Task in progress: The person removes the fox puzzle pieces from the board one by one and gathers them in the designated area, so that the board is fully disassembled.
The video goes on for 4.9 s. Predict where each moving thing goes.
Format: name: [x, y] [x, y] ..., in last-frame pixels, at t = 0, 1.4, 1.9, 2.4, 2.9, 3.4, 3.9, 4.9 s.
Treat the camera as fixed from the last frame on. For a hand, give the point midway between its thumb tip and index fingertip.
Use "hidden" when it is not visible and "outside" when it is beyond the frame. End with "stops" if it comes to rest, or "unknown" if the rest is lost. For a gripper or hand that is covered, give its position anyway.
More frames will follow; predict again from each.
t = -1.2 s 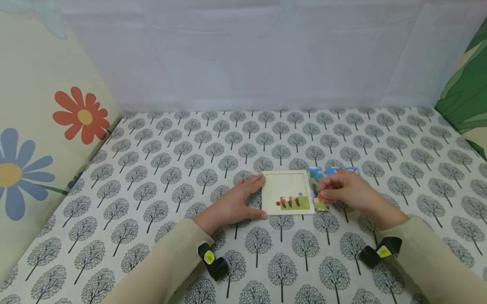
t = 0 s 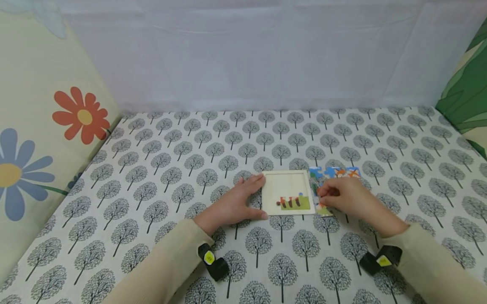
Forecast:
right hand: [303, 198] [302, 192] [295, 188] [283, 191] [271, 196] [266, 201] [265, 207] [267, 206]

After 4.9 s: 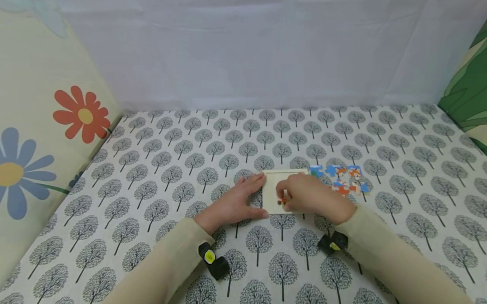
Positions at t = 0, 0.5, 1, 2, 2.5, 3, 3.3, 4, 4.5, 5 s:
green puzzle piece with fox legs: [284, 201] [284, 200] [284, 200] [290, 199] [290, 198] [294, 197] [302, 201] [328, 205] [344, 206] [345, 207]
right hand: [268, 205] [268, 205] [268, 204] [272, 194] [273, 190] [275, 188] [283, 191] [303, 194] [320, 194] [323, 196]

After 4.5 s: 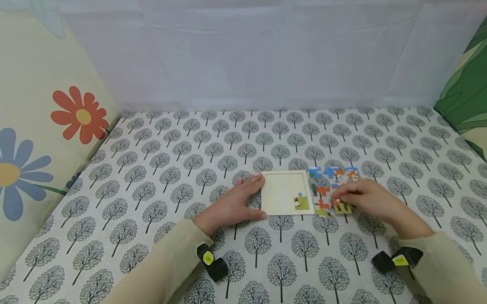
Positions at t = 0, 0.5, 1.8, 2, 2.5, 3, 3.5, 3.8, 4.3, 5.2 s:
right hand: [318, 196] [321, 197] [321, 195] [320, 193] [312, 186] [298, 184] [285, 193] [281, 198] [282, 202] [282, 202]

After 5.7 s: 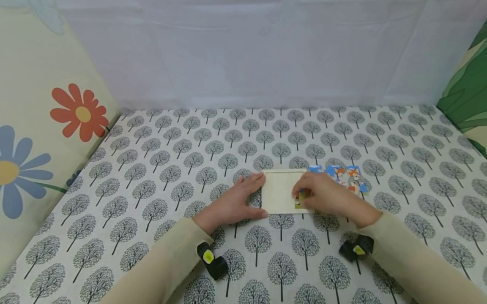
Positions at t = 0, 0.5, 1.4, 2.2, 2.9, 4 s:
green and blue corner puzzle piece: [301, 201] [302, 201] [307, 199] [329, 199] [357, 204] [367, 207]
right hand: [282, 200] [279, 193] [288, 187] [307, 187] [333, 190] [341, 196]

